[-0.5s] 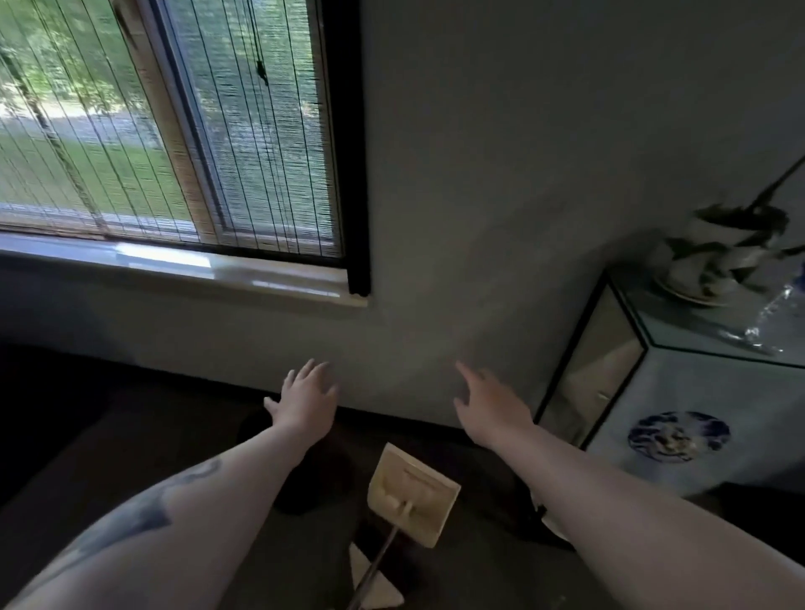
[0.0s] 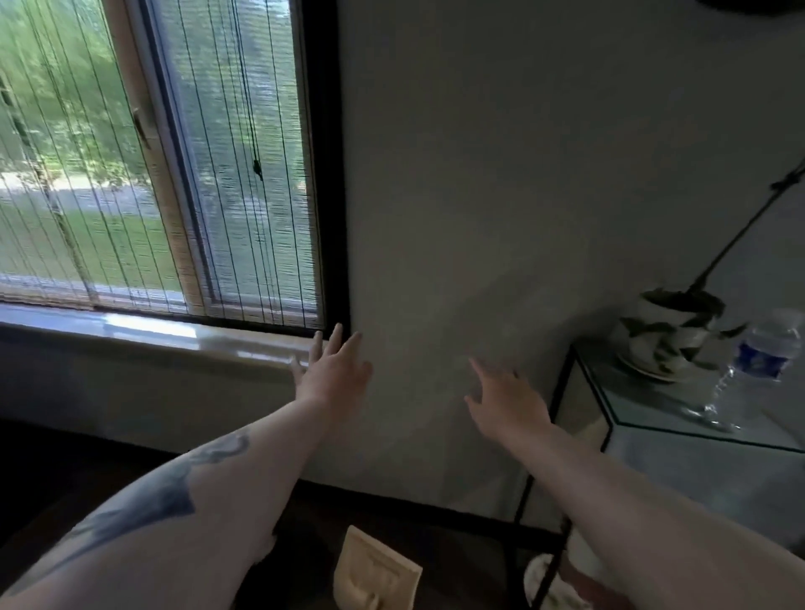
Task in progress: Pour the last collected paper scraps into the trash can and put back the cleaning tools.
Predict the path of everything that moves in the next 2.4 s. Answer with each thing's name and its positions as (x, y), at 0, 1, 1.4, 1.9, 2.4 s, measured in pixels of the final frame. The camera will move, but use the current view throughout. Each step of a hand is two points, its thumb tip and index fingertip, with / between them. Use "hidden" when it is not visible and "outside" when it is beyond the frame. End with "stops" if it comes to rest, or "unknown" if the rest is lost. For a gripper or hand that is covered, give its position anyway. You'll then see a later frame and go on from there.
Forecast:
left hand: (365, 361)/(358, 329) (37, 575)/(23, 532) outside outside outside
right hand: (467, 387)/(472, 349) (220, 515)/(228, 461) outside outside outside

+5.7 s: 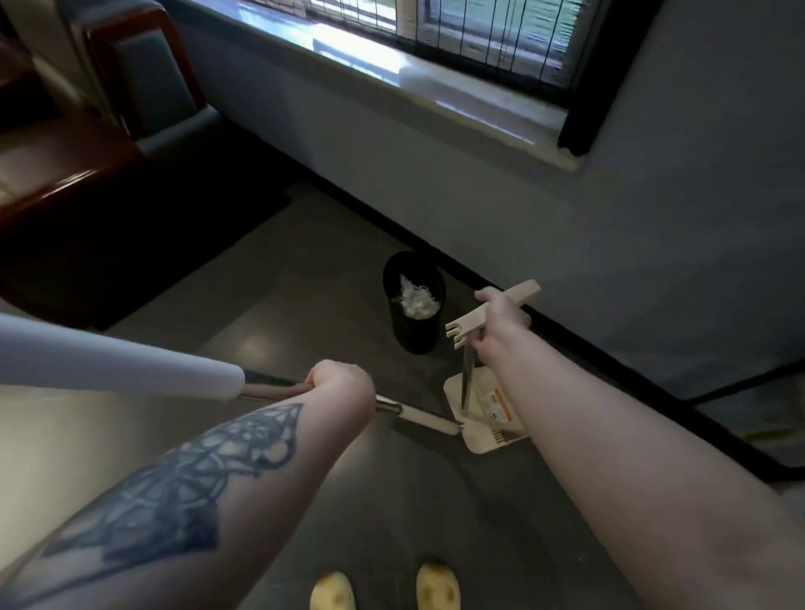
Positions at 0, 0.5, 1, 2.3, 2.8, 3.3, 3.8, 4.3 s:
beige long-handled dustpan: (483, 405) (468, 407) (468, 407) (513, 361) (519, 347) (511, 349) stops
broom with metal pole and white grip: (283, 391) (289, 338) (379, 304) (679, 234) (605, 256) (612, 228) (581, 251) (564, 267)
right hand: (472, 294)/(488, 306) (302, 290)/(275, 288) (389, 274)/(392, 248) (665, 234)/(668, 203) (612, 262)/(613, 228) (630, 232)/(636, 198) (578, 256)/(585, 232) (571, 265)/(570, 252)

